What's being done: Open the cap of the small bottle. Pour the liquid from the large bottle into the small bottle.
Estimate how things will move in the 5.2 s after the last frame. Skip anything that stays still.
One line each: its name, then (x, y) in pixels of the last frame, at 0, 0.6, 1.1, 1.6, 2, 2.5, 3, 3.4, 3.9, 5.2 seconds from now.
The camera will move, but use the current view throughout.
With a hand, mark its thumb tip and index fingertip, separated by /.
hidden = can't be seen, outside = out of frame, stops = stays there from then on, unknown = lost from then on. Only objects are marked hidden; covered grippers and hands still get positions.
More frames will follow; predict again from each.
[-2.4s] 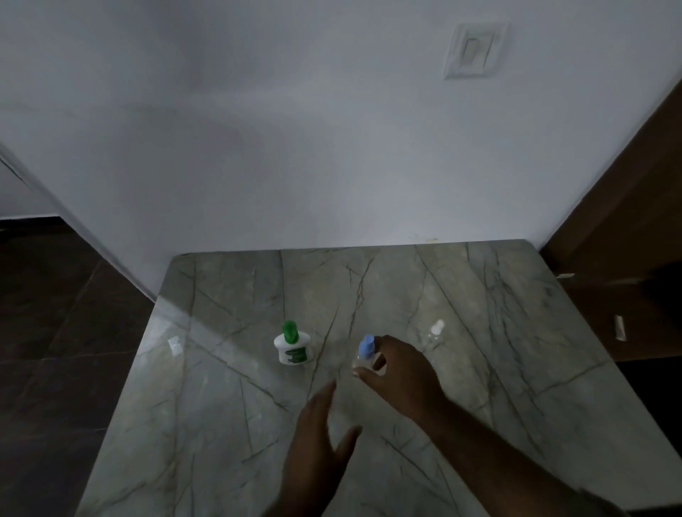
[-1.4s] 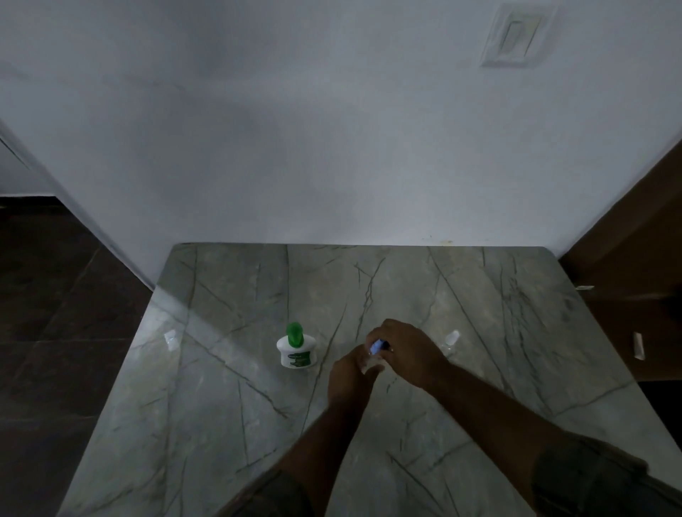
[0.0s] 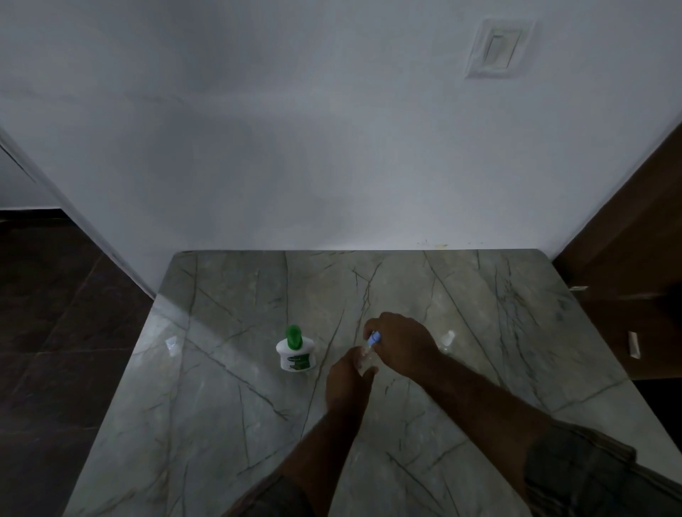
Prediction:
small clear bottle: (363, 359) (346, 368) (333, 383) (332, 380) (336, 382) (336, 385) (316, 384) (296, 365) (293, 369) (294, 370)
blue spray cap with tube: (373, 340) (419, 338) (375, 363) (389, 361) (400, 358) (426, 354) stops
left hand: (375, 367)/(368, 353) (361, 374)/(351, 358) (348, 390)/(343, 374) (346, 385)/(339, 370) (349, 389)/(338, 372) (349, 392)/(341, 377) (330, 388)/(320, 374) (309, 366)/(298, 358) stops
right hand: (372, 341)/(369, 340) (410, 347)/(414, 339) (374, 362)/(380, 362) (376, 369)/(391, 358) (397, 375)/(423, 362) (412, 373)/(434, 364) (365, 360)/(367, 353) (289, 330)/(289, 318) (292, 337)/(289, 326) (292, 341)/(294, 330)

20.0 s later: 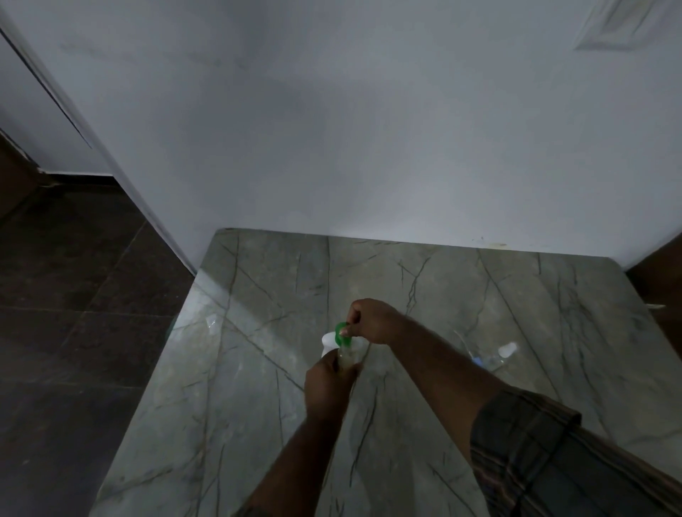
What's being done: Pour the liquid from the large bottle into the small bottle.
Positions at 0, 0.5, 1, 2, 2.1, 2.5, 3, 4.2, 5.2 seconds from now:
right hand: (341, 331)/(351, 324) (341, 330)/(351, 323) (341, 329)/(351, 322) (339, 329)/(352, 325) (340, 330)/(351, 326) (341, 333)/(350, 326) (341, 332)/(351, 325) (341, 332)/(351, 326) (438, 362)/(439, 363)

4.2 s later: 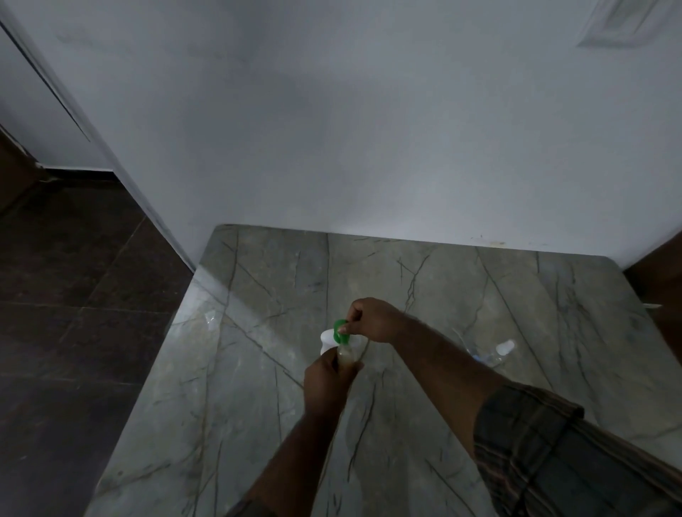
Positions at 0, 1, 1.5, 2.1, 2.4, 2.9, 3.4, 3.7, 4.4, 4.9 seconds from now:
right hand: (340, 329)/(350, 323) (436, 359)/(437, 361) (400, 332)/(400, 325) (342, 321)/(332, 316) (344, 326)/(336, 315) (342, 327)/(337, 318) (341, 329)/(335, 321) (341, 329)/(337, 321) (340, 335)/(336, 325) (353, 311)/(351, 312)

